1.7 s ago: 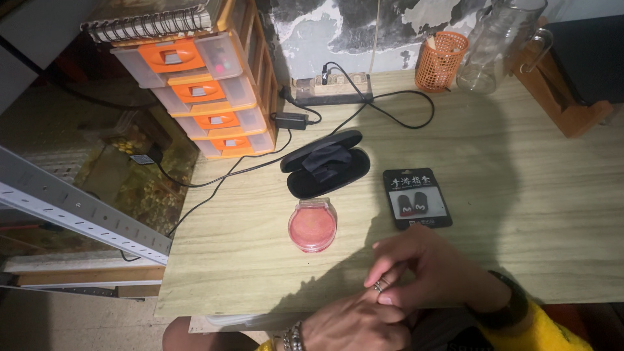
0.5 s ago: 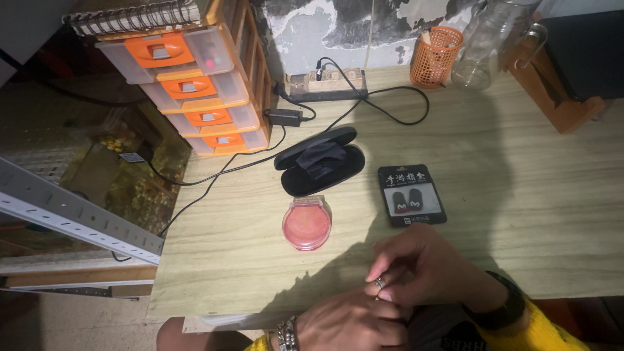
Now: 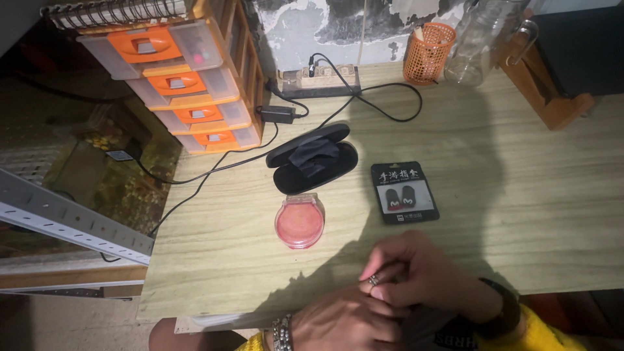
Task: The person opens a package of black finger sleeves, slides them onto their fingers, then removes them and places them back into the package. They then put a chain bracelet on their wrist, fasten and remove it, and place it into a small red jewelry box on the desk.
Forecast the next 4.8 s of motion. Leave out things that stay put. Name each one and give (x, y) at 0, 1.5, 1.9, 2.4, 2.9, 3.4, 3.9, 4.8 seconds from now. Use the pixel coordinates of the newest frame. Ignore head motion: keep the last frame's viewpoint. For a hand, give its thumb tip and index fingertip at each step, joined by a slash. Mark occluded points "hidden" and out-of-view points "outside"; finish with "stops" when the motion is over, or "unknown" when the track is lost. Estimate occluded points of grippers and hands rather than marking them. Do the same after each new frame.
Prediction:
small silver ring: (373, 280) (356, 214) (349, 218) stops
ornate gold ring: hidden hidden hidden hidden (373, 215) (342, 208) (349, 214) (357, 201)
black and white beaded bracelet: (284, 333) (259, 272) (257, 261) (256, 259) (277, 275) (268, 274) (270, 275) (203, 279)
left hand: (379, 342)/(376, 342) (349, 227)/(353, 209) (334, 210)/(336, 203) (331, 207)/(333, 202) (371, 229)/(357, 207) (355, 217)/(354, 203) (352, 225)/(360, 179) (297, 256)/(294, 198)
right hand: (378, 293)/(370, 284) (357, 226)/(360, 208) (351, 229)/(349, 216) (358, 224)/(365, 184) (392, 249)/(408, 126) (423, 189)/(396, 131) (363, 215)/(352, 206) (360, 215)/(354, 195)

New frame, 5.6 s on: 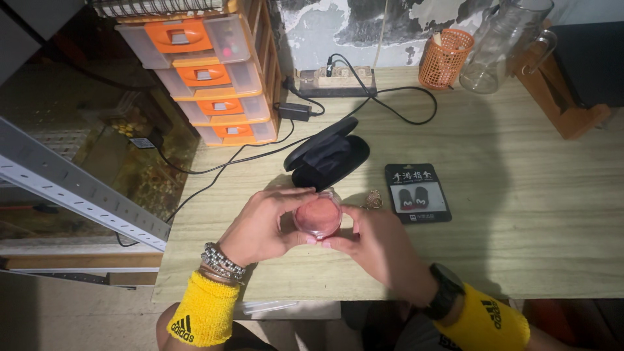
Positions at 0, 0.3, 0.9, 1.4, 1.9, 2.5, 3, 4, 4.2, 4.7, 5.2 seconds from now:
small red jewelry box with clear lid: (318, 216) (320, 232) (318, 238) stops
black glasses case with cloth: (328, 156) (328, 156) (313, 144) stops
small silver ring: (365, 211) (365, 211) (365, 211) (361, 210) (340, 224) (328, 233) (328, 233) hidden hidden hidden hidden
ornate gold ring: (373, 200) (373, 200) (373, 200) (373, 200) (373, 200) (373, 200) (352, 216) (326, 229) stops
black and white beaded bracelet: (224, 261) (225, 272) (231, 269) (219, 273) (217, 276) (213, 278) (217, 278) (231, 292) (282, 290) (345, 260) (363, 282)
left hand: (313, 244)/(317, 195) (311, 236)/(316, 204) (307, 197)/(300, 193) (285, 192)/(289, 195) (287, 205)/(293, 194) (288, 211)/(291, 196) (291, 211)/(293, 196) (315, 212)/(306, 211) (370, 245)/(365, 243) (408, 256)/(412, 241) (438, 291)/(431, 267)
right hand: (323, 247)/(333, 207) (327, 259)/(335, 215) (328, 269)/(335, 222) (371, 221)/(368, 203) (344, 237)/(342, 220) (373, 209)/(373, 181) (358, 233)/(354, 206) (358, 232)/(363, 221) (397, 200)/(400, 197) (382, 260)/(361, 245) (368, 265)/(359, 258)

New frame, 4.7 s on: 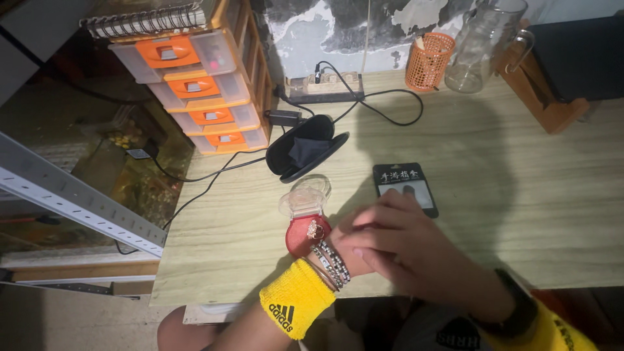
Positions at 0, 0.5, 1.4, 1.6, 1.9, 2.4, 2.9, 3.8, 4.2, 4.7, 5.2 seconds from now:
black and white beaded bracelet: (333, 259) (345, 277) (333, 275) (328, 294) (338, 308) (366, 267) (340, 291) (346, 247) (354, 230) (337, 232) (308, 232)
left hand: (393, 252)/(396, 237) (422, 284)/(415, 262) (389, 195)/(383, 193) (378, 182)/(368, 186) (377, 207)/(363, 215) (417, 321)/(411, 314) (398, 233)/(388, 222) (414, 309)/(408, 301) (359, 262)/(346, 275) (335, 231)/(341, 223) (294, 236)/(294, 223)
right hand: (363, 256)/(341, 242) (349, 261)/(341, 255) (362, 234)/(360, 236) (373, 281)/(367, 282) (383, 320)/(388, 312) (390, 209)/(382, 203) (355, 268)/(359, 251) (355, 230)/(333, 221) (359, 217)/(346, 217) (355, 223)/(341, 203) (323, 226)/(321, 223)

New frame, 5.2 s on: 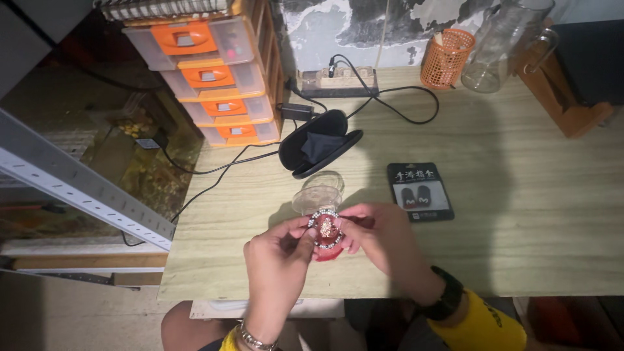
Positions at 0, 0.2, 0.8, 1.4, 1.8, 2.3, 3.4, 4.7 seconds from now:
small red jewelry box with clear lid: (323, 238) (323, 238) (323, 238) (330, 236) (328, 235) (329, 218) stops
left hand: (312, 232)/(312, 219) (316, 230)/(315, 217) (304, 239)/(303, 227) (316, 240)/(313, 223) (319, 244)/(315, 223) (383, 251)/(395, 242) (417, 205)/(412, 204) (403, 127)/(399, 132)
right hand: (340, 223)/(337, 220) (341, 224)/(340, 224) (338, 247)/(338, 220) (334, 239)/(344, 234) (330, 241)/(336, 233) (416, 205)/(415, 199) (368, 266)/(379, 255) (374, 252)/(387, 239)

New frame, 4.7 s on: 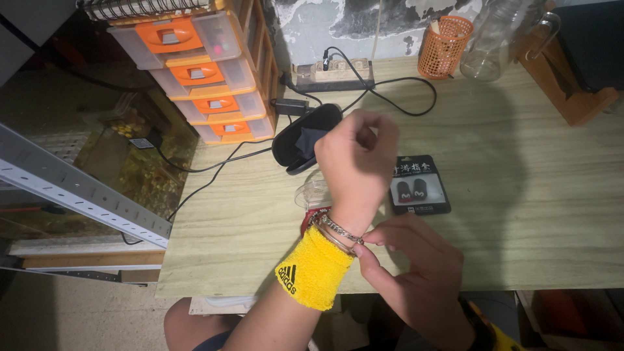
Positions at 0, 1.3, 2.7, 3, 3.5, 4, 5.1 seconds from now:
left hand: (387, 119)/(384, 125) (375, 114)/(371, 137) (356, 119)/(354, 131) (354, 123)/(353, 132) (356, 126)/(354, 140) (367, 138)/(366, 144) (365, 125)/(363, 140)
right hand: (361, 247)/(373, 234) (359, 247)/(354, 242) (364, 254)/(357, 250) (365, 255)/(358, 251) (362, 256)/(357, 251) (360, 257)/(357, 248) (358, 250)/(365, 235)

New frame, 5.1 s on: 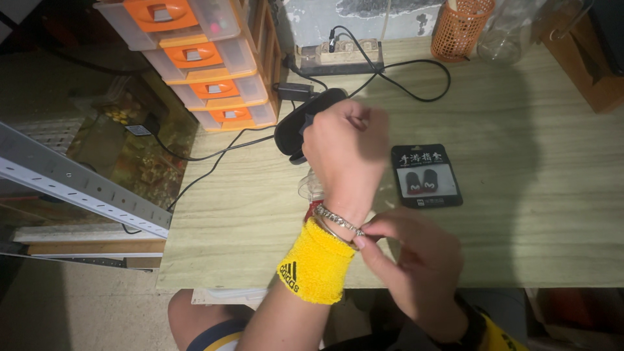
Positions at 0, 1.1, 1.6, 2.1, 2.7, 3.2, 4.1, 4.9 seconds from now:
left hand: (374, 109)/(372, 126) (384, 115)/(382, 122) (380, 114)/(379, 124) (377, 116)/(372, 121) (371, 116)/(364, 125) (376, 122)/(371, 129) stops

